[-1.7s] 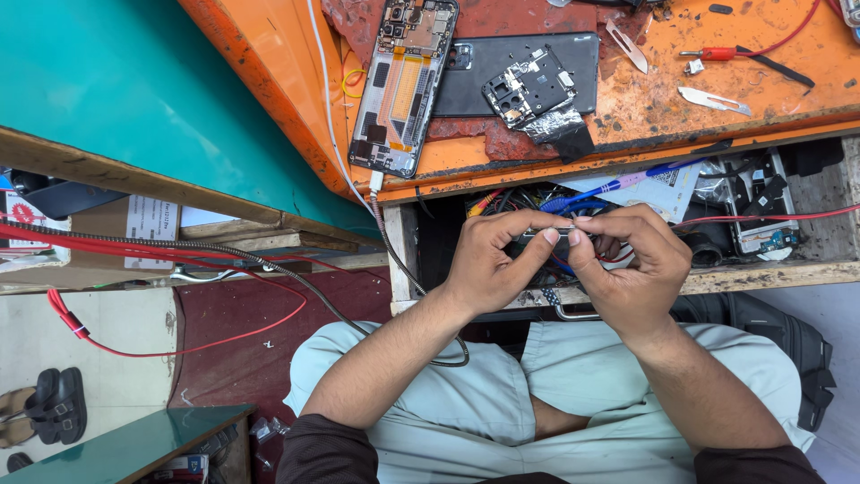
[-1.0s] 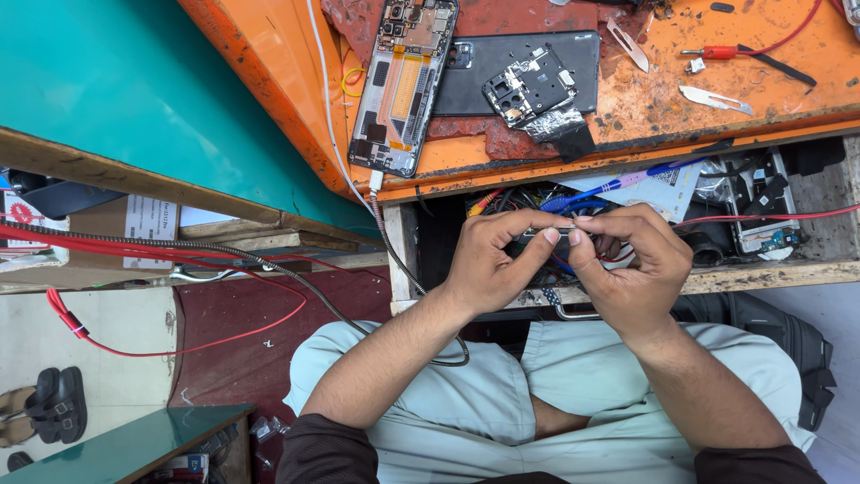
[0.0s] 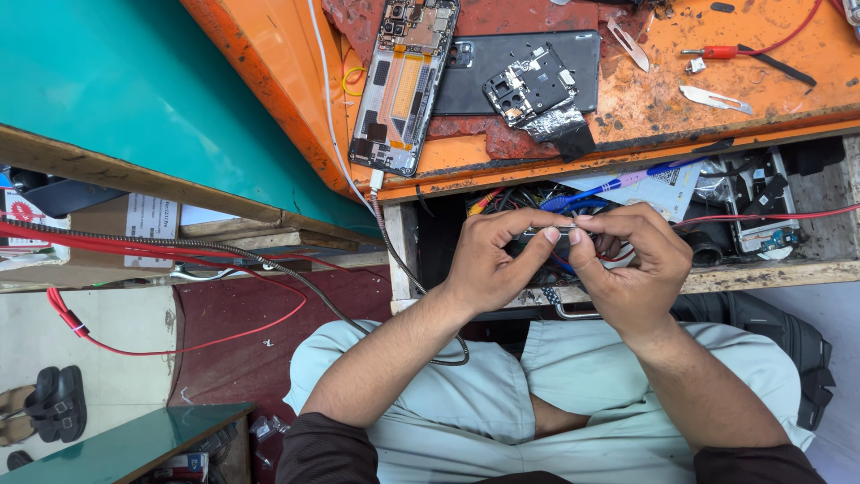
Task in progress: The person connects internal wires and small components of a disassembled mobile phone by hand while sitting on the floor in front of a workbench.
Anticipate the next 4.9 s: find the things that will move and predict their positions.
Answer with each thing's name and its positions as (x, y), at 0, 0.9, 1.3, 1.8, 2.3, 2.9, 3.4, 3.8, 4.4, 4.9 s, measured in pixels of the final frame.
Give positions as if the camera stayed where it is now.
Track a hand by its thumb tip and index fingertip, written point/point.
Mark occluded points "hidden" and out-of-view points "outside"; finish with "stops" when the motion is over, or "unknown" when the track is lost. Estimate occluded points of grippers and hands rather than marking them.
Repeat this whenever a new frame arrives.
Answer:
thin phone battery with short wires: (562, 231) (562, 226) (566, 225) (574, 239) (578, 248) (579, 257) (580, 268) (578, 268) (576, 257) (582, 245)
left hand: (555, 234)/(565, 222) (552, 230)/(539, 196) (556, 235)/(546, 186) (565, 247)/(564, 208) (564, 255)/(560, 243) (568, 262)/(555, 243) (571, 270)/(552, 247) (570, 266)/(551, 246) (571, 269)/(553, 241) (610, 411)/(605, 357)
right hand: (575, 229)/(586, 219) (573, 228)/(576, 215) (571, 226)/(573, 211) (577, 243)/(578, 224) (595, 257)/(599, 229) (596, 270)/(599, 250) (596, 278)/(591, 260) (604, 275)/(584, 254) (605, 272)/(582, 254) (602, 258)/(582, 241)

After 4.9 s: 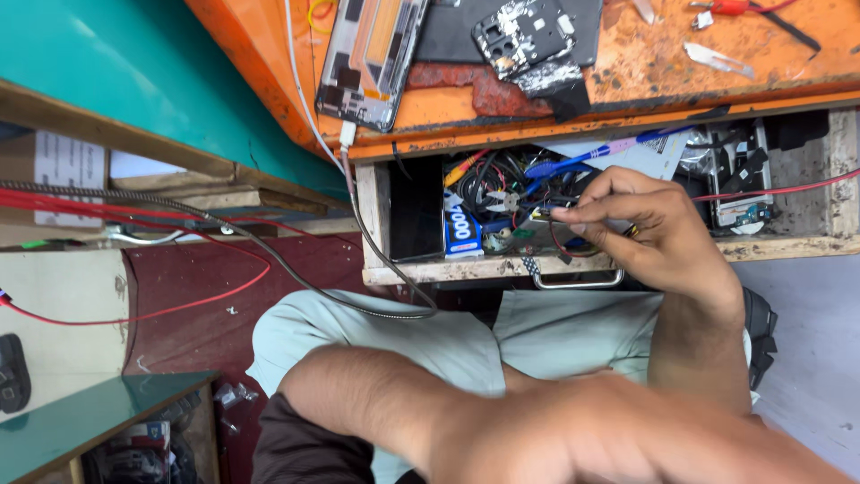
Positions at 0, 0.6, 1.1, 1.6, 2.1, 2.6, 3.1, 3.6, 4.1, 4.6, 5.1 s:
thin phone battery with short wires: (562, 219) (568, 216) (569, 192) (560, 204) (563, 211) (561, 213) (556, 216) (555, 195) (560, 176) (553, 173) (555, 171)
left hand: (586, 398)/(584, 343) (593, 364)/(608, 315) (597, 310)/(623, 260) (565, 220)/(562, 173) (552, 214)/(550, 207) (551, 220)/(546, 212) (548, 217)/(536, 214) (547, 197)/(539, 196) (550, 178)/(542, 177) stops
right hand: (582, 233)/(562, 215) (582, 226)/(568, 212) (588, 201)/(575, 185) (576, 217)/(563, 199) (576, 217)/(564, 190) (573, 218)/(571, 188) (569, 225)/(581, 205) (569, 204)/(582, 188) (572, 184)/(586, 167) (566, 181)/(579, 167) (567, 181)/(579, 168)

